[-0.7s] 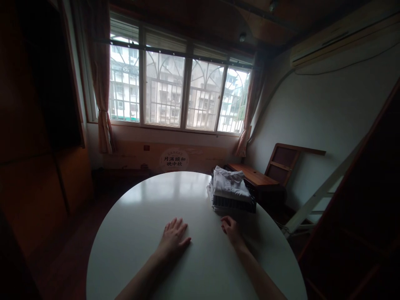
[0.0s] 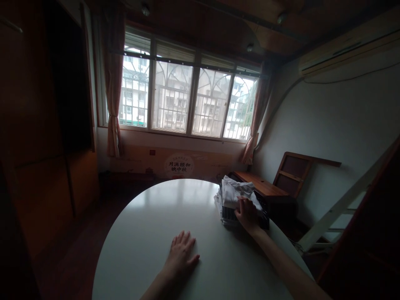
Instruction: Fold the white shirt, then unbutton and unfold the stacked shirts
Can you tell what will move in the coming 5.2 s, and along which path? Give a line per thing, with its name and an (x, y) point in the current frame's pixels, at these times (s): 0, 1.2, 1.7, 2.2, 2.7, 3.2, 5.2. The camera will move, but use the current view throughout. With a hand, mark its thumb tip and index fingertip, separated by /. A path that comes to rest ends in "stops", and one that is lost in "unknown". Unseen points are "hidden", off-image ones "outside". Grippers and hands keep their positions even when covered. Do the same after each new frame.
white shirt: (239, 193) (200, 254) (198, 257) (198, 256) (199, 254) (199, 255) (195, 249)
right hand: (239, 208)/(237, 200) (228, 216)/(230, 220) (211, 241)/(212, 248) (212, 239)/(211, 246) (212, 239)/(211, 246) (211, 239)/(211, 246) (209, 239)/(208, 241)

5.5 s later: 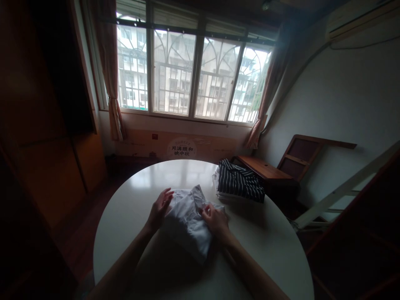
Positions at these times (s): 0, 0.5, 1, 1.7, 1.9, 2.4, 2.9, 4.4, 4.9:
white shirt: (190, 218) (198, 218) (190, 223) stops
left hand: (169, 196)/(170, 189) (187, 217)/(188, 199) (189, 222)/(196, 213) (184, 226)/(185, 224) stops
right hand: (204, 212)/(205, 212) (220, 202)/(219, 202) (196, 226)/(193, 227) (190, 224)/(190, 221) (191, 226)/(189, 221) (191, 225)/(192, 224) stops

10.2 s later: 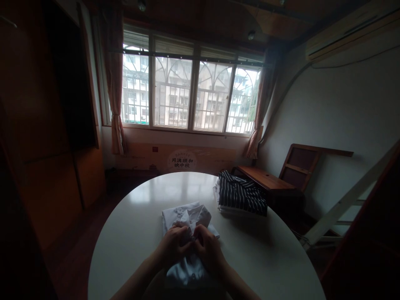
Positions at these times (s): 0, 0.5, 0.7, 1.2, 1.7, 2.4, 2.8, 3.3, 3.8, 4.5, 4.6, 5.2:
left hand: (190, 243)/(188, 242) (190, 243)/(188, 241) (191, 243)/(189, 241) (192, 239)/(189, 243) (194, 233)/(189, 240) (195, 236)/(189, 242) (194, 235)/(187, 236) (193, 235)/(184, 242) (192, 236)/(185, 241) (192, 237)/(186, 241) stops
right hand: (200, 241)/(195, 239) (200, 241)/(195, 239) (200, 242)/(195, 239) (198, 239)/(195, 239) (201, 238)/(200, 240) (199, 239)/(196, 238) (198, 238)/(197, 238) (192, 237)/(196, 241) (194, 237)/(196, 242) stops

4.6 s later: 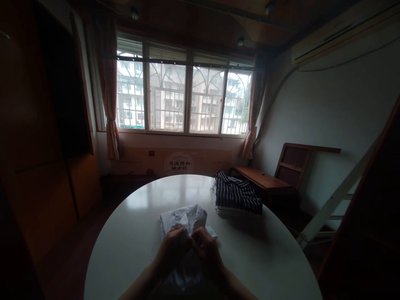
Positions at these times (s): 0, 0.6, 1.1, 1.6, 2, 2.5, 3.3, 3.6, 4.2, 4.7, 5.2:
left hand: (189, 240)/(184, 244) (188, 241)/(186, 243) (185, 244)/(186, 245) (188, 244)/(187, 249) (189, 244)/(186, 250) (191, 241)/(186, 249) (187, 244)/(188, 246) (187, 246)/(187, 248) (187, 246)/(186, 248) (177, 229)/(179, 224) (176, 226)/(179, 223)
right hand: (192, 239)/(193, 245) (194, 238)/(193, 243) (194, 239)/(192, 241) (194, 241)/(193, 243) (195, 243)/(195, 244) (195, 240)/(196, 242) (195, 238)/(199, 243) (194, 240)/(199, 242) (198, 244)/(196, 242) (204, 235)/(198, 232) (190, 259)/(195, 265)

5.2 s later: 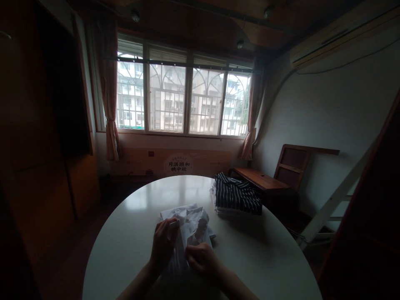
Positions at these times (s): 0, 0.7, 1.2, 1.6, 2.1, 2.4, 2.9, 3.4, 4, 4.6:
white shirt: (186, 238) (183, 235) (183, 233) (185, 231) (193, 223) (189, 231) (185, 233) stops
left hand: (176, 226)/(179, 223) (168, 219)/(167, 216) (167, 220)/(167, 217) (162, 220)/(160, 208) (186, 239)/(185, 224) (184, 238)/(189, 238) (177, 233)/(180, 234) (173, 231)/(177, 237) (180, 225)/(183, 228) (181, 228)/(185, 227)
right hand: (190, 260)/(195, 266) (186, 269)/(187, 266) (189, 256)/(187, 258) (198, 239)/(196, 243) (214, 228)/(210, 229) (205, 233)/(204, 233) (204, 231)/(199, 228) (204, 238)/(198, 236) (202, 232)/(202, 240) (198, 234)/(203, 246)

